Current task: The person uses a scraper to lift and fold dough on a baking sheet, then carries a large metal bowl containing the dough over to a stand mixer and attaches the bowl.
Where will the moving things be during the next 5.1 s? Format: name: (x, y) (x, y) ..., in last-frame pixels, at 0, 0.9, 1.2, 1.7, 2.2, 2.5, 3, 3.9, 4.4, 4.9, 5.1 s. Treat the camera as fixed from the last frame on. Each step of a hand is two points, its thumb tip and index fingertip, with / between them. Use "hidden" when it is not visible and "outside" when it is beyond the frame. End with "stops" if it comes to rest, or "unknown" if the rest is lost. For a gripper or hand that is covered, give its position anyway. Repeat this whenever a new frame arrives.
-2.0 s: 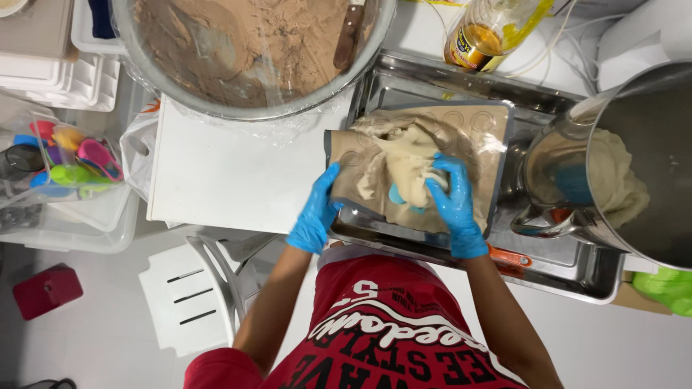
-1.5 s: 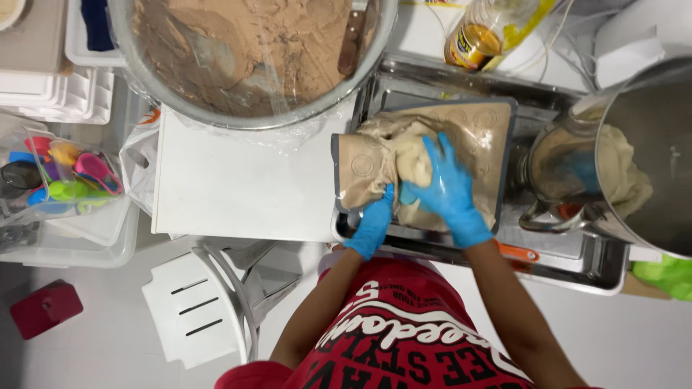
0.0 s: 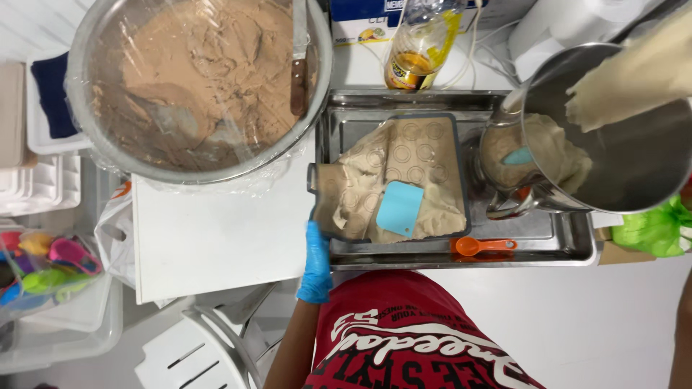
tan silicone baking mat: (398, 175) (397, 183) (380, 174) (381, 178) (382, 178) (381, 173) (378, 173) (381, 172) (386, 174) (377, 176) (371, 177)
light blue dough scraper: (399, 209) (394, 216) (403, 201) (441, 202) (460, 220) (475, 237) (412, 200) (434, 214) (408, 213) (391, 183) (391, 162)
pale dough lump: (633, 73) (546, 142) stops
pale dough lump: (435, 214) (372, 213) (400, 220) (401, 217) (410, 213) (405, 205) (405, 205) (396, 212) (423, 194) (395, 208) (402, 206)
left hand: (309, 219)/(321, 208) (346, 169)/(351, 165) (299, 180)/(282, 158) (336, 127)/(333, 112) (326, 121)/(326, 116) (369, 198)/(364, 203) (342, 227)/(347, 231) (367, 235)/(367, 238) (396, 233)/(407, 235) (378, 238)/(379, 253) (356, 237)/(359, 249)
right hand: (590, 76)/(596, 54) (395, 207)/(410, 191) (415, 193)/(414, 179) (452, 193)/(442, 188) (463, 204)/(454, 204) (474, 224)/(467, 228) (416, 197)/(412, 195) (443, 236)/(449, 219) (420, 249)/(423, 242) (412, 199)/(417, 199) (411, 176)/(412, 163)

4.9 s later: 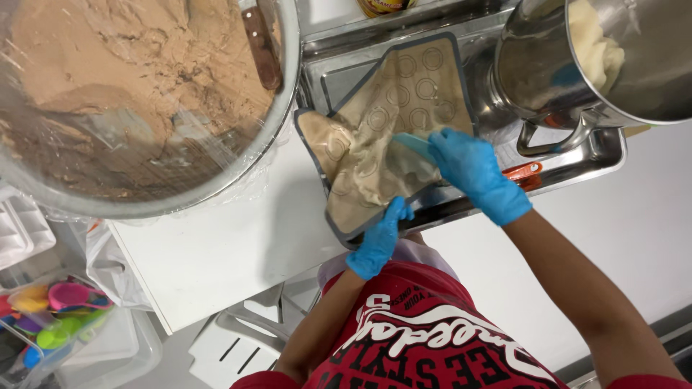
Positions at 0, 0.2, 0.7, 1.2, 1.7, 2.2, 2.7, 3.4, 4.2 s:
tan silicone baking mat: (384, 132) (375, 134) (378, 129) (385, 125) (383, 129) (366, 126) (386, 106) (384, 118) (356, 139)
light blue dough scraper: (415, 148) (407, 120) (427, 112) (406, 183) (402, 171) (402, 105) (473, 153) (510, 196) (462, 136)
pale dough lump: (416, 168) (422, 162) (433, 158) (434, 154) (432, 147) (395, 125) (430, 115) (421, 119) (399, 119)
left hand: (401, 201)/(406, 216) (376, 206)/(382, 216) (415, 179)/(424, 180) (397, 191)/(403, 188) (402, 195)/(403, 204) (388, 185)/(398, 196) (411, 156)/(412, 145) (362, 87)/(343, 75) (313, 163)/(298, 170)
right hand: (430, 149)/(436, 148) (421, 122)/(418, 105) (430, 119)/(429, 104) (420, 196)/(421, 195) (420, 180)/(422, 175) (407, 123)/(411, 107) (464, 168)/(470, 155) (494, 197)/(487, 187) (448, 116)/(443, 114)

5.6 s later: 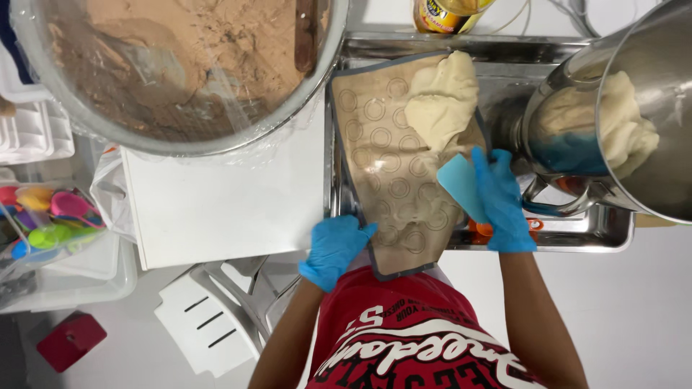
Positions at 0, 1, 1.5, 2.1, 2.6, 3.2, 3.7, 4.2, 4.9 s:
light blue dough scraper: (463, 187) (412, 189) (412, 189) (425, 196) (423, 182) (428, 155) (425, 170) (416, 150) (417, 124)
pale dough lump: (443, 99) (442, 101) (446, 111) (446, 111) (446, 111) (440, 114) (442, 113) (431, 103) (432, 91)
left hand: (373, 221)/(358, 225) (360, 201)/(359, 197) (370, 216)/(356, 213) (442, 259)/(449, 245) (443, 247)/(442, 249) (440, 246)/(440, 241) (461, 254)/(448, 243) (463, 253)/(449, 242) (454, 266)/(449, 247)
right hand: (474, 157)/(489, 158) (478, 176)/(481, 167) (428, 199)/(453, 194) (449, 209)/(441, 192) (441, 176)/(437, 168) (449, 149)/(445, 138) (442, 155)/(442, 156) (430, 144)/(421, 110) (438, 114)/(422, 80)

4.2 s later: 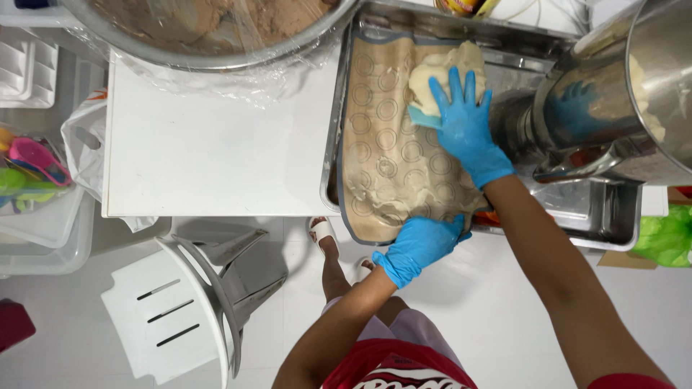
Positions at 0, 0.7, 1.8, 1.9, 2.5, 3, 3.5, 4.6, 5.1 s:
tan silicone baking mat: (409, 138) (409, 144) (417, 196) (418, 194) (401, 197) (415, 175) (415, 200) stops
light blue dough scraper: (426, 118) (427, 99) (417, 154) (417, 154) (425, 150) hidden hidden (474, 106) (444, 102)
pale dough lump: (443, 78) (443, 71) (417, 105) (421, 103) (424, 115) (414, 134) (414, 160) (433, 128) (422, 121)
left hand: (466, 234)/(451, 223) (457, 244)/(452, 224) (423, 39)/(417, 48) (426, 48)/(419, 53) (433, 72)/(433, 78) (403, 89)/(418, 98) (438, 110)/(433, 118) (448, 98)/(449, 104) (450, 95)/(447, 102)
right hand: (438, 121)/(433, 81) (447, 97)/(436, 55) (435, 132)/(405, 121) (443, 137)/(427, 114) (438, 147)/(445, 135) (451, 157)/(449, 147) (456, 169)/(458, 168) (482, 119)/(484, 117) (456, 123)/(450, 113)

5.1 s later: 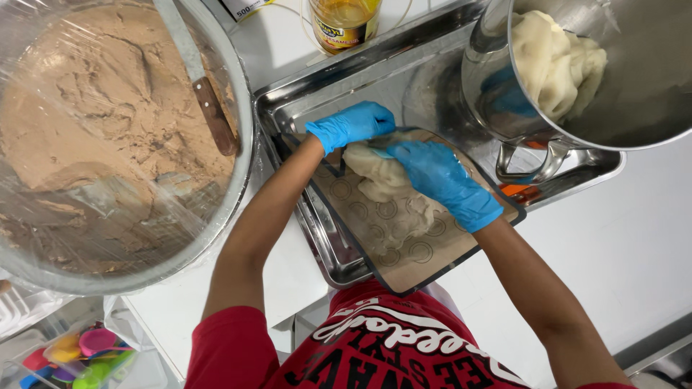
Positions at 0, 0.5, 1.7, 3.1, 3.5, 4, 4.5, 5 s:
light blue dough scraper: (387, 152) (392, 180) (421, 147) (366, 147) (375, 166) (388, 148) (372, 146) (372, 154)
left hand: (390, 128)/(391, 131) (371, 117)/(373, 129) (423, 130)/(399, 132) (402, 130)/(386, 132) (367, 136)/(366, 126) (364, 133)/(364, 135) (367, 129)/(369, 136) (385, 108)/(385, 107)
right hand: (409, 158)/(398, 153) (417, 193)/(394, 174) (431, 148)/(430, 140) (380, 153)/(375, 148) (391, 179)/(381, 162) (402, 150)/(397, 140) (390, 149)/(386, 143) (381, 164)/(383, 155)

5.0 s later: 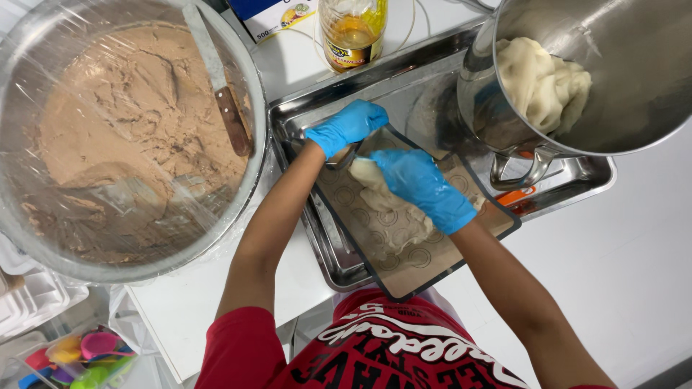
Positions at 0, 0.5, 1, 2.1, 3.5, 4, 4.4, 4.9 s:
tan silicone baking mat: (409, 214) (410, 213) (410, 213) (404, 202) (401, 184) stops
light blue dough scraper: (373, 160) (377, 165) (408, 144) (376, 139) (370, 153) (441, 176) (403, 148) (411, 174)
pale dough lump: (376, 184) (376, 185) (387, 182) (383, 174) (373, 179) (389, 179) (385, 166) (323, 166)
left hand: (386, 120)/(387, 120) (382, 138)/(377, 143) (376, 127)/(381, 132) (391, 98)/(391, 107) (398, 75)/(397, 72) (362, 158)/(342, 137) (410, 187)/(351, 150) (332, 159)/(329, 134)
right hand: (381, 170)/(383, 162) (391, 184)/(388, 164) (419, 149)/(420, 141) (394, 140)/(389, 134) (389, 160)/(379, 147) (452, 174)/(452, 161) (410, 152)/(406, 147) (419, 168)/(418, 156)

